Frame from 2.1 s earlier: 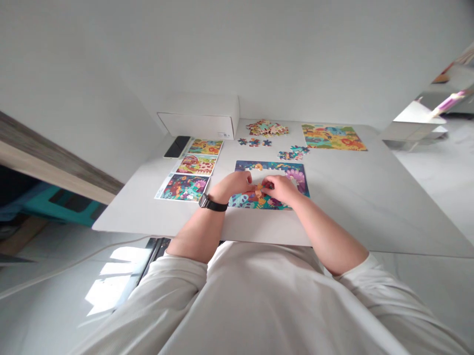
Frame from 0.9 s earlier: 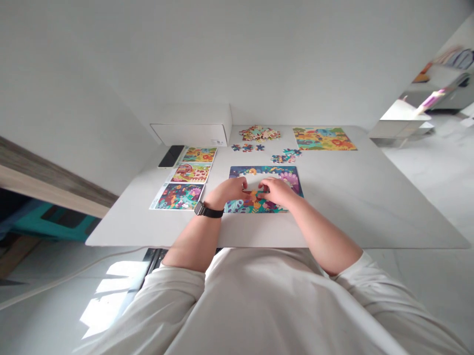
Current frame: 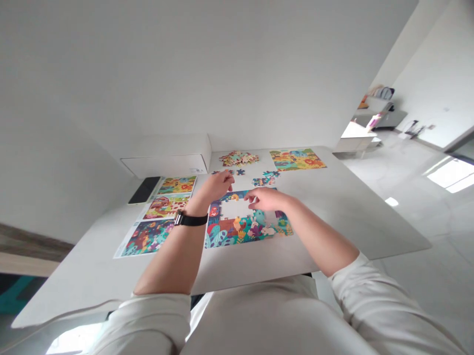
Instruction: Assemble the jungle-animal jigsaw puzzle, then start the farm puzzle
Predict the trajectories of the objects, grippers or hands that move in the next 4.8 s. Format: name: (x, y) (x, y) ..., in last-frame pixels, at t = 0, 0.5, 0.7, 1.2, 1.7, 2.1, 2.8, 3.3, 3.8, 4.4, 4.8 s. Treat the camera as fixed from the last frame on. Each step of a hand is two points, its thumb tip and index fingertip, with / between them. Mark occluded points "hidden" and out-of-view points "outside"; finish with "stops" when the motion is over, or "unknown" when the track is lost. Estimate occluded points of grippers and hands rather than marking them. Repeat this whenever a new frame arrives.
blue jigsaw piece with orange marks: hidden hidden (262, 180) (258, 168) (239, 184) (237, 186) (238, 188) (240, 194) (246, 202) stops
left hand: (232, 182)/(232, 187) (233, 175)/(228, 182) (231, 174)/(227, 179) (229, 172)/(228, 175) (238, 181)/(236, 180) (237, 183)/(237, 183) (233, 187)/(236, 186) (234, 190)/(238, 190) (237, 196)/(237, 193) (239, 198)/(242, 195) (238, 203)/(245, 201)
right hand: (251, 208)/(245, 203) (262, 181)/(259, 176) (263, 185)/(259, 179) (259, 171)/(263, 170) (240, 187)/(245, 186) (241, 186)/(244, 185) (241, 191)/(244, 189) (243, 195)/(244, 193) (250, 201)/(252, 200) stops

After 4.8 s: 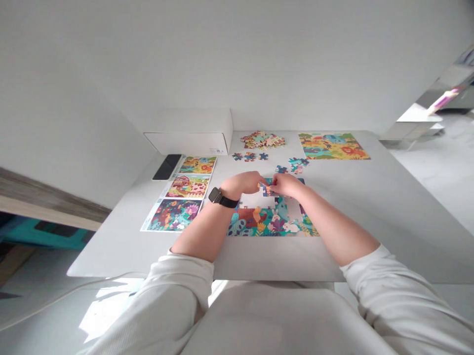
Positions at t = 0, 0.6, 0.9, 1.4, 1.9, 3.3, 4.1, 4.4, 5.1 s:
teal jigsaw piece: (297, 169) (297, 169) (297, 169) (297, 169) (297, 169) (295, 168) (297, 164) (283, 168) (275, 176)
left hand: (259, 190)/(266, 189) (261, 192)/(263, 193) (262, 194)/(266, 193) (257, 159)/(259, 160) (257, 150)/(257, 158) (263, 156)/(262, 152) (264, 158)/(264, 153) (269, 161)/(269, 160) (274, 170)/(272, 172)
right hand: (271, 188)/(273, 188) (271, 189)/(274, 188) (271, 192)/(274, 189) (298, 162)/(299, 162) (310, 158)/(310, 157) (295, 174)/(296, 163) (296, 169)/(296, 162) (285, 169)/(283, 161) (278, 178)/(277, 169)

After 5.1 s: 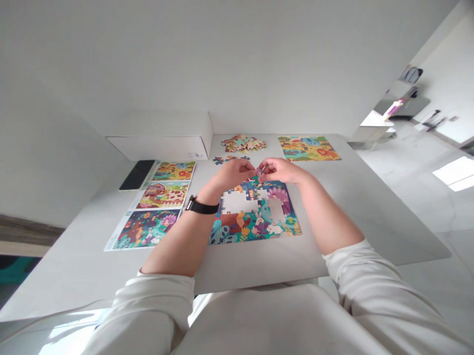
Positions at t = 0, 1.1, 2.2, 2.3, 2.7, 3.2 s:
teal jigsaw piece: (256, 179) (272, 193) (270, 204) (270, 205) (268, 207) (268, 208)
left hand: (255, 174)/(253, 175) (268, 190)/(263, 194) (263, 201)/(262, 201) (263, 201)/(262, 201) (268, 202)/(263, 199) (268, 203)/(263, 199)
right hand: (259, 181)/(258, 172) (275, 189)/(278, 188) (275, 201)/(277, 200) (276, 201)/(277, 200) (277, 200)/(276, 197) (281, 201)/(278, 199)

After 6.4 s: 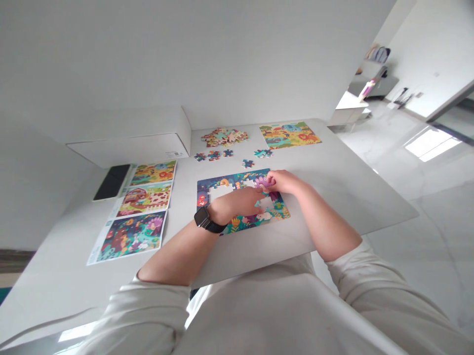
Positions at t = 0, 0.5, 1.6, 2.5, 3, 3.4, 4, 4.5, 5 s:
dark blue and teal jigsaw piece: (267, 153) (267, 153) (267, 153) (271, 149) (241, 170) (242, 169) (244, 171) (245, 175) (245, 177)
left hand: (261, 210)/(266, 201) (257, 205)/(258, 200) (210, 147)/(210, 153) (221, 152)/(221, 154) (238, 172)/(241, 169) (237, 170)/(237, 169) (236, 172)/(237, 174) (237, 177)/(238, 180) (238, 176)/(237, 180)
right hand: (264, 192)/(268, 185) (263, 194)/(268, 185) (270, 154)/(269, 152) (269, 152)/(268, 148) (244, 176)/(242, 168) (247, 178)/(243, 169) (252, 176)/(247, 168) stops

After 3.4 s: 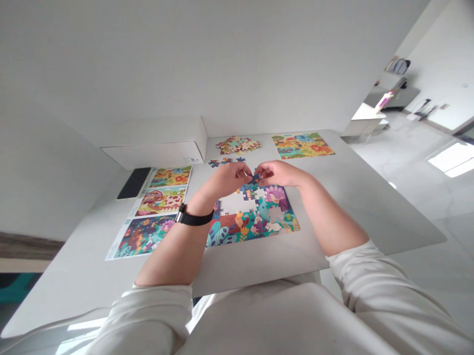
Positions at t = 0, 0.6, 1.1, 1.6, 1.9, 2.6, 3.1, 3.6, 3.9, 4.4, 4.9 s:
dark blue and teal jigsaw piece: (255, 178) (256, 180) (257, 184) (257, 186) (258, 187) (269, 199) (271, 207) (271, 206) (272, 194) (268, 190) (262, 190)
left hand: (250, 179)/(250, 178) (249, 181)/(249, 183) (250, 185)/(249, 188) (251, 185)/(249, 188) (250, 187)/(250, 190) (263, 200)/(262, 203) (260, 210)/(262, 213) (264, 209)/(260, 212) (265, 196)/(262, 200) (265, 197)/(260, 197) (258, 195)/(256, 195)
right hand: (259, 187)/(255, 178) (264, 185)/(259, 177) (264, 185)/(261, 177) (264, 186)/(260, 178) (264, 186)/(261, 179) (275, 201)/(272, 198) (276, 212)/(275, 208) (278, 213)/(277, 207) (276, 195)/(275, 191) (274, 190)/(274, 186) (263, 197)/(263, 193)

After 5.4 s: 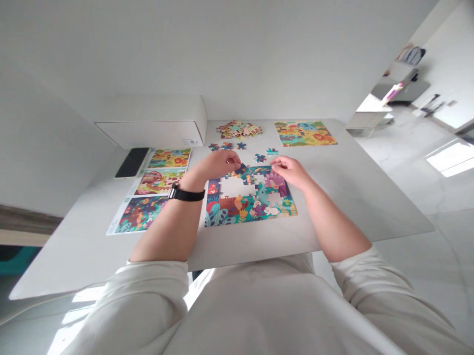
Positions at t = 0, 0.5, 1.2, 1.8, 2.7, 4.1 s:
dark blue and teal jigsaw piece: (241, 169) (261, 173) (258, 174) (258, 175) (260, 180) (260, 180)
left hand: (238, 166)/(238, 167) (257, 171)/(260, 170) (253, 178)/(255, 173) (254, 181)/(255, 176) (254, 182)/(255, 178) (253, 185)/(256, 181)
right hand: (270, 168)/(270, 165) (260, 177)/(264, 177) (264, 177)/(262, 174) (265, 179)/(262, 175) (266, 185)/(264, 183) (265, 186)/(263, 186)

